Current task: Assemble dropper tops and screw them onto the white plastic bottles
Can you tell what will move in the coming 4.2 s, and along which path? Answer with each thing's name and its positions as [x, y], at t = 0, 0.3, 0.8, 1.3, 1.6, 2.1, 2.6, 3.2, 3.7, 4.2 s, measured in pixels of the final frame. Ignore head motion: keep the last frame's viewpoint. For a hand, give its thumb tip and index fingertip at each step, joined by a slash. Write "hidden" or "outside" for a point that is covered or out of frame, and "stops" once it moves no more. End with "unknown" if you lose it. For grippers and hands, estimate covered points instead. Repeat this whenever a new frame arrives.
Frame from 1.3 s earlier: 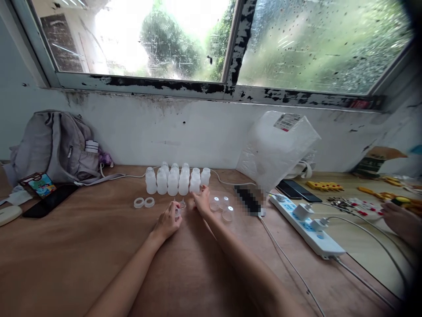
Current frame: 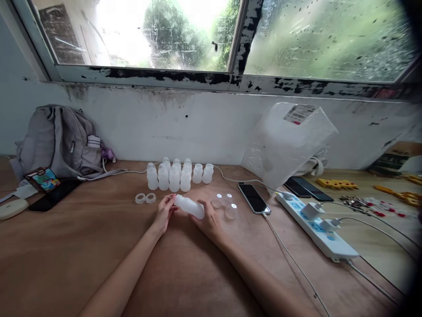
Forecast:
left hand: [175, 198]/[176, 195] [177, 199]/[178, 197] [175, 200]/[176, 193] [177, 198]/[178, 203] [174, 197]/[176, 200] [177, 200]/[176, 194] [182, 204]/[181, 194] [179, 200]/[181, 202] stops
right hand: [194, 214]/[196, 202] [198, 211]/[198, 201] [197, 212]/[200, 201] [200, 212]/[203, 202] [197, 214]/[201, 201] [204, 203]/[201, 212] [205, 202]/[202, 204] [202, 209]/[203, 195] [202, 207]/[201, 200] [200, 209]/[200, 199]

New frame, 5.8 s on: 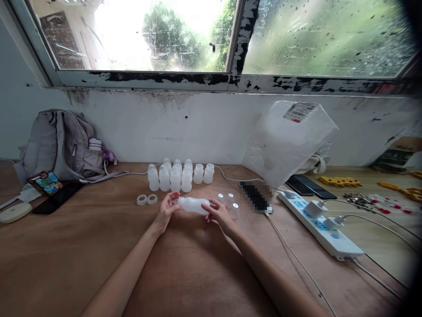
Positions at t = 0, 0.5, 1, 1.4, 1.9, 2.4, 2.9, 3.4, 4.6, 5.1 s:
white plastic bottle: [195, 206] [196, 206] [196, 206] [196, 209] [197, 209] [197, 211] [191, 208] [178, 208] [189, 209] [192, 214]
white collar with clear dropper tip: [180, 203] [182, 204] [182, 203] [181, 205] [182, 203] [183, 206] [176, 200] [176, 194] [197, 201] [203, 209]
clear plastic cap: [233, 211] [233, 211] [233, 211] [233, 211] [233, 211] [233, 211] [233, 211] hidden [209, 207] [213, 201]
left hand: [180, 202]/[178, 193] [181, 203]/[179, 195] [182, 204]/[178, 193] [181, 203]/[177, 193] [182, 201]/[185, 203] [184, 204]/[187, 204] [186, 204]/[185, 199] [186, 205]/[180, 196] [194, 217]/[188, 205] [195, 222]/[192, 206]
right hand: [203, 205]/[203, 201] [204, 204]/[204, 200] [204, 206]/[203, 200] [204, 204]/[203, 208] [204, 206]/[203, 210] [206, 204]/[208, 214] [201, 212]/[199, 208] [224, 201]/[221, 194] [206, 206]/[205, 203] [220, 195]/[215, 193]

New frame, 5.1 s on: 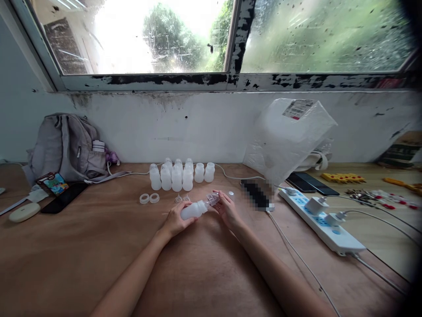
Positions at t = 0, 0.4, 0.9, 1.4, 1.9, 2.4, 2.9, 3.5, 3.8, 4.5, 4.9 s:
white plastic bottle: [193, 211] [192, 212] [190, 211] [193, 212] [197, 208] [204, 185] [198, 179] stops
white collar with clear dropper tip: [203, 206] [203, 206] [202, 206] [204, 207] [205, 200] [208, 180] [199, 168] stops
clear plastic cap: [214, 199] [209, 203] [207, 204] [208, 204] [210, 197] [209, 177] [199, 166] stops
white screw collar ring: [154, 198] [154, 198] [154, 198] [154, 198] [154, 198] [154, 198] [153, 198] [173, 205] [183, 207] stops
left hand: [196, 219]/[193, 204] [197, 218]/[194, 204] [196, 216]/[193, 206] [199, 220]/[196, 208] [197, 215]/[196, 200] [174, 204]/[174, 194] [165, 202]/[162, 192] [176, 206]/[175, 199] [188, 208]/[187, 202] [187, 208]/[188, 202] [188, 210]/[190, 200]
right hand: [220, 193]/[215, 191] [215, 196]/[211, 195] [213, 199]/[208, 200] [213, 200]/[211, 203] [198, 211]/[196, 204] [202, 190]/[207, 182] [199, 190]/[203, 180] [191, 203]/[188, 198] [191, 209]/[186, 202] [187, 206]/[186, 201] [188, 204]/[186, 199]

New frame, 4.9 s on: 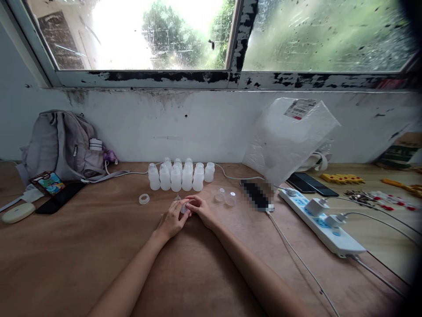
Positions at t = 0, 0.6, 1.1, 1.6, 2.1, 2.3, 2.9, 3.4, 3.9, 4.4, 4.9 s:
left hand: [188, 211]/[190, 201] [181, 210]/[186, 201] [180, 209]/[184, 201] [182, 207]/[184, 205] [182, 209]/[184, 205] [181, 211]/[184, 205] [182, 212]/[184, 206] [183, 213]/[184, 204] stops

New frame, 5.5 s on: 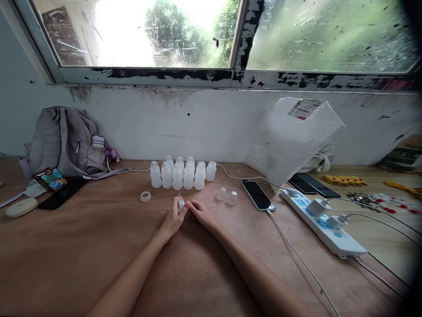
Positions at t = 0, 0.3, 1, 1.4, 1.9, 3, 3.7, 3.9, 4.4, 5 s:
white screw collar ring: [181, 204] [181, 207] [182, 209] [173, 202] [171, 200] [170, 198] [180, 204] [178, 206] [178, 205] [182, 206]
clear silicone dropper tip: [182, 204] [182, 207] [182, 208] [174, 201] [171, 200] [170, 198] [179, 202] stops
white plastic bottle: hidden hidden hidden hidden [206, 167] [208, 152] [200, 207] [194, 212] stops
left hand: [187, 205]/[185, 202] [181, 201]/[183, 210] [183, 206]/[183, 205] [178, 202]/[178, 197] [175, 200]/[173, 196] [172, 195]/[170, 194] [183, 201]/[182, 202] [177, 199]/[179, 201] [174, 199]/[175, 200] [179, 199]/[183, 200]
right hand: [187, 203]/[189, 211] [186, 203]/[189, 214] [189, 201]/[190, 209] [202, 177]/[201, 180] [209, 168]/[202, 163] [220, 153]/[220, 152] [198, 213]/[202, 197] [193, 220]/[193, 204] [194, 220]/[195, 208] [195, 220]/[196, 208]

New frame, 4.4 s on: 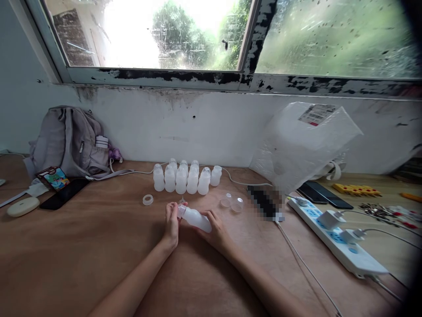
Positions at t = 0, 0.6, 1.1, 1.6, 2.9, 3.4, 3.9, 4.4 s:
white screw collar ring: [182, 211] [186, 213] [189, 210] [189, 212] [181, 222] [189, 209] [184, 207] [207, 211]
clear silicone dropper tip: [179, 210] [182, 210] [185, 207] [185, 209] hidden [185, 202] [184, 201] [212, 208]
white plastic bottle: [197, 220] [201, 221] [204, 220] [204, 221] [194, 233] [198, 227] [183, 217] [198, 218]
clear plastic cap: [237, 205] [237, 205] [237, 205] [237, 205] [237, 205] [237, 205] [240, 204] [224, 203]
left hand: [177, 204]/[179, 206] [183, 205]/[187, 206] [186, 208]/[187, 202] [186, 206]/[186, 204] [190, 216]/[189, 219] [197, 217]/[202, 214] [195, 216]/[188, 210] [203, 227]/[199, 208]
right hand: [198, 228]/[199, 215] [199, 228]/[201, 215] [205, 216]/[203, 216] [204, 218]/[202, 217] [190, 240]/[192, 235] [202, 220]/[192, 226] [235, 201]/[240, 196] [233, 202]/[231, 194]

